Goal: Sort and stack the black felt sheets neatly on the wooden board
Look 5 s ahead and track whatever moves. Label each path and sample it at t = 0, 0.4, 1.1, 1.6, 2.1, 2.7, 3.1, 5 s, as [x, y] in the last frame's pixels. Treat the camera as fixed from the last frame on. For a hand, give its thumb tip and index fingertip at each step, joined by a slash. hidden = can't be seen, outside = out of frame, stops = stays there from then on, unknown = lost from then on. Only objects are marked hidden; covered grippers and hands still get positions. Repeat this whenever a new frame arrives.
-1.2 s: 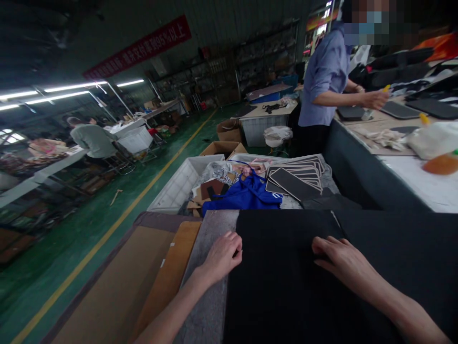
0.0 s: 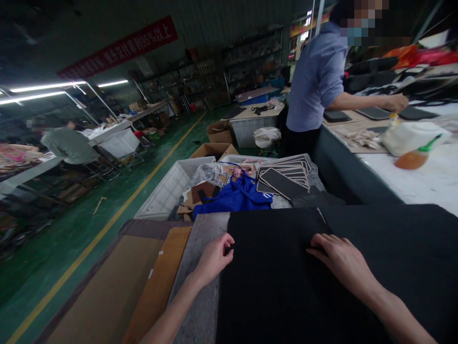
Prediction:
left hand: [231, 251]/[234, 245] [229, 251]/[233, 242] [232, 270]/[235, 249] [257, 279]/[260, 259] [347, 314]/[348, 284] [345, 317]/[346, 290] unknown
right hand: [310, 249]/[315, 248] [307, 290]/[304, 262] [304, 297]/[300, 269] outside/[366, 341] outside outside unknown

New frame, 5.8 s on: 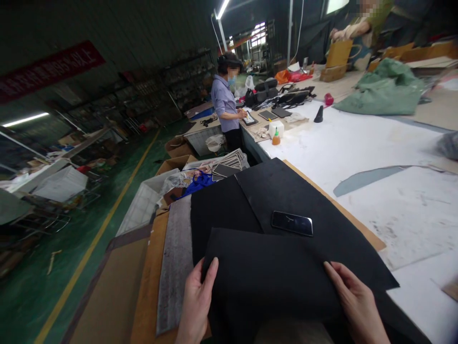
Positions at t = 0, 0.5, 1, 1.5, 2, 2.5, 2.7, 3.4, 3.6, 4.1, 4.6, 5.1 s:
black felt sheet: [268, 277] [276, 263] [241, 246] [215, 222] [213, 216] stops
left hand: [216, 261]/[219, 250] [222, 263]/[219, 257] [200, 255]/[201, 255] [185, 232]/[191, 234] [194, 226]/[196, 233] [196, 226]/[193, 234] [195, 225]/[193, 233] [192, 222]/[193, 230] [192, 222]/[193, 230] [192, 222]/[193, 230] [194, 225]/[194, 233] [194, 225]/[194, 233]
right hand: [326, 268]/[324, 268] [324, 249]/[321, 250] [282, 230]/[284, 232] [250, 208]/[255, 210] [244, 202]/[247, 205] [243, 199]/[246, 203] stops

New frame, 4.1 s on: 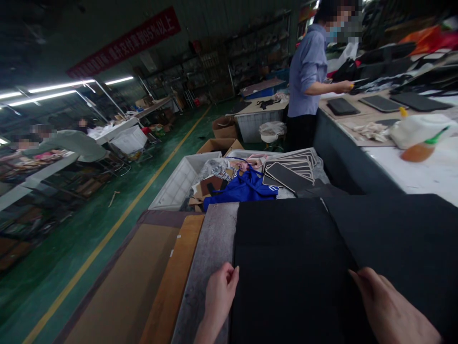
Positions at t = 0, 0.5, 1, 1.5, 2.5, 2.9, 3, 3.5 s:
black felt sheet: [293, 296] [290, 289] [288, 287] [290, 289] [290, 304] stops
right hand: [350, 276]/[358, 287] [356, 275]/[361, 288] [358, 274]/[364, 288] [357, 275]/[364, 288] [326, 275]/[333, 251] [329, 276]/[335, 252] [333, 276]/[337, 253] [315, 260]/[311, 251]

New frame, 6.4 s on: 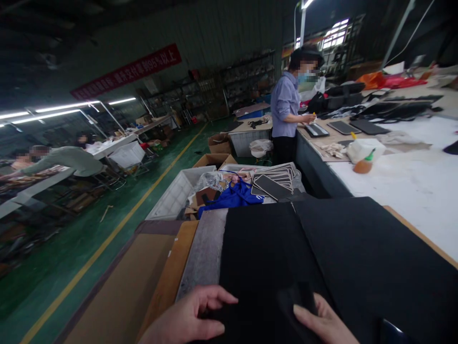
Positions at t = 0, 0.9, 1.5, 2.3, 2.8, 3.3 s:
black felt sheet: hidden [264, 288] [261, 275] [262, 275] [265, 276] [266, 275]
left hand: [224, 330]/[233, 304] [227, 262]/[227, 262] [228, 252]/[220, 261] [228, 250]/[223, 260] [225, 246]/[222, 258] [224, 246]/[222, 256]

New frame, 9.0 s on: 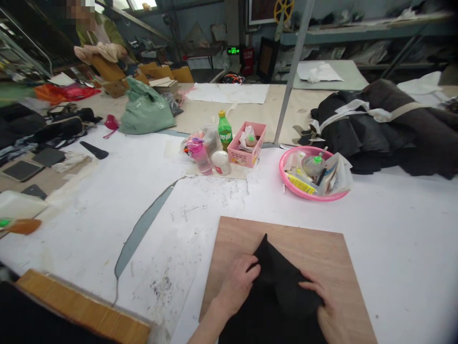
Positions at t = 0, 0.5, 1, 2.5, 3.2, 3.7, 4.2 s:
stack of black felt sheets: [276, 304] [289, 310] [289, 311] [289, 313] [275, 320] [277, 314] [277, 311]
left hand: [248, 278]/[259, 266] [248, 295]/[266, 280] [247, 301]/[265, 284] [240, 308]/[254, 284] [240, 291]/[247, 269] [242, 292]/[246, 268] [242, 292]/[242, 264]
right hand: [312, 297]/[303, 282] [318, 295]/[310, 285] [315, 305]/[307, 292] [324, 306]/[320, 296] [309, 316]/[305, 307] [305, 315]/[300, 308] [308, 314]/[303, 311]

